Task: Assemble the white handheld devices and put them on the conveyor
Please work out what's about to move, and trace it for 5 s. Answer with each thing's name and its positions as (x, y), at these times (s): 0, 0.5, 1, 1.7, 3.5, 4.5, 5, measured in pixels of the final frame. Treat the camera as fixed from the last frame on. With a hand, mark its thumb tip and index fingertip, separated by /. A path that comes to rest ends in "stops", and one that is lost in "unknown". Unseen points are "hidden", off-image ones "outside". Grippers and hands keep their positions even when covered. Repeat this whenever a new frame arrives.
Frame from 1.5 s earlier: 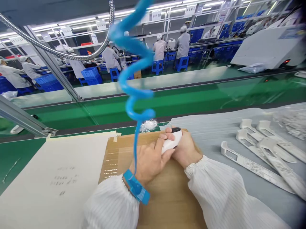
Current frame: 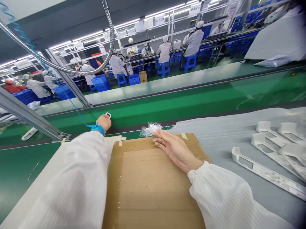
white handheld device: (107, 116) (96, 119) stops
white plastic front cover: (265, 172) (265, 172) (265, 172) (265, 172) (255, 168) (250, 157) (250, 157)
white plastic front cover: (295, 160) (295, 160) (280, 157) (264, 154) (256, 147) stops
left hand: (111, 120)/(110, 120) (120, 129)/(117, 130) (128, 137)/(126, 135) (127, 137)/(126, 135) unknown
right hand: (159, 132)/(157, 132) (157, 133)/(157, 133) (224, 154)/(226, 153) (268, 153)/(284, 165) (260, 179)/(260, 172) (150, 154)/(149, 144) (158, 154)/(157, 141)

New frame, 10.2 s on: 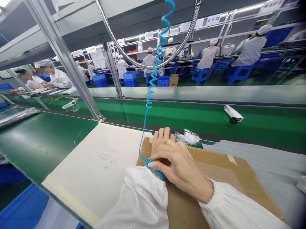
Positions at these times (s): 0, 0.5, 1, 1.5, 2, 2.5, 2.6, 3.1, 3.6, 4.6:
white device body with circuit board: (233, 114) (233, 114) (214, 113) (209, 116) (195, 145) (166, 134) (167, 136) (171, 136) (175, 136) (212, 147)
white plastic front cover: outside outside outside outside outside outside outside outside outside (201, 151)
left hand: (171, 139)/(172, 141) (172, 145)/(175, 143) (172, 146)/(174, 146) (182, 144)/(181, 135) (194, 151)/(197, 149) (170, 136)/(172, 131) (171, 136)/(171, 131) (183, 141)/(178, 132) (188, 139)/(183, 129) (202, 154)/(203, 147)
right hand: (150, 162)/(151, 163) (171, 144)/(169, 144) (215, 119)/(216, 113) (214, 115)/(211, 116) (208, 148)/(208, 143) (195, 137)/(196, 141) (194, 135)/(194, 138) outside/(302, 161) (300, 141)/(283, 142) (211, 150)/(203, 143)

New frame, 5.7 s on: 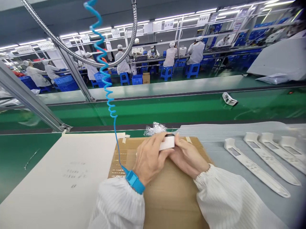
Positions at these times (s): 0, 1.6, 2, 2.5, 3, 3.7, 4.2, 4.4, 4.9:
white device body with circuit board: (166, 141) (121, 110) (87, 114) stops
white plastic front cover: (166, 144) (120, 110) (87, 114) stops
left hand: (171, 148)/(167, 134) (126, 113)/(122, 112) (146, 136)/(143, 132) (139, 137)/(139, 134) (140, 137)/(140, 134) stops
right hand: (172, 132)/(166, 134) (164, 137)/(165, 129) (164, 140)/(164, 130) (164, 140)/(163, 132) (164, 143)/(164, 133) (165, 138)/(164, 133) stops

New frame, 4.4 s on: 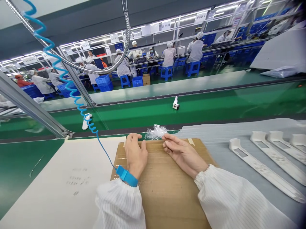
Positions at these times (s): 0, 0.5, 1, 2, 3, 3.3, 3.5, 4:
white device body with circuit board: (176, 103) (176, 103) (176, 103) (168, 138) (146, 129) (148, 130) (147, 133) (160, 135)
white plastic front cover: (263, 169) (263, 169) (263, 169) (263, 169) (260, 171) (206, 150) (142, 148) (151, 142)
left hand: (142, 141)/(142, 138) (142, 141)/(143, 138) (143, 142)/(144, 138) (161, 146)/(164, 144) (149, 135)/(146, 135) (152, 135)/(150, 132) (156, 138)/(150, 132) (158, 141)/(158, 134)
right hand: (166, 141)/(165, 136) (165, 142)/(165, 136) (165, 111)/(166, 108) (171, 137)/(170, 135) (235, 144)/(237, 142) (208, 126)/(211, 128) (169, 130)/(167, 126) (167, 136)/(164, 128)

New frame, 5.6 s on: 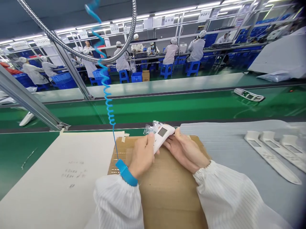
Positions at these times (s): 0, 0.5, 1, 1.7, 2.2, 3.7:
white device body with circuit board: (161, 136) hidden hidden (105, 114) stops
white plastic front cover: (161, 136) hidden hidden (105, 114) stops
right hand: (176, 125)/(166, 126) (169, 130)/(164, 128) (166, 140)/(168, 129) stops

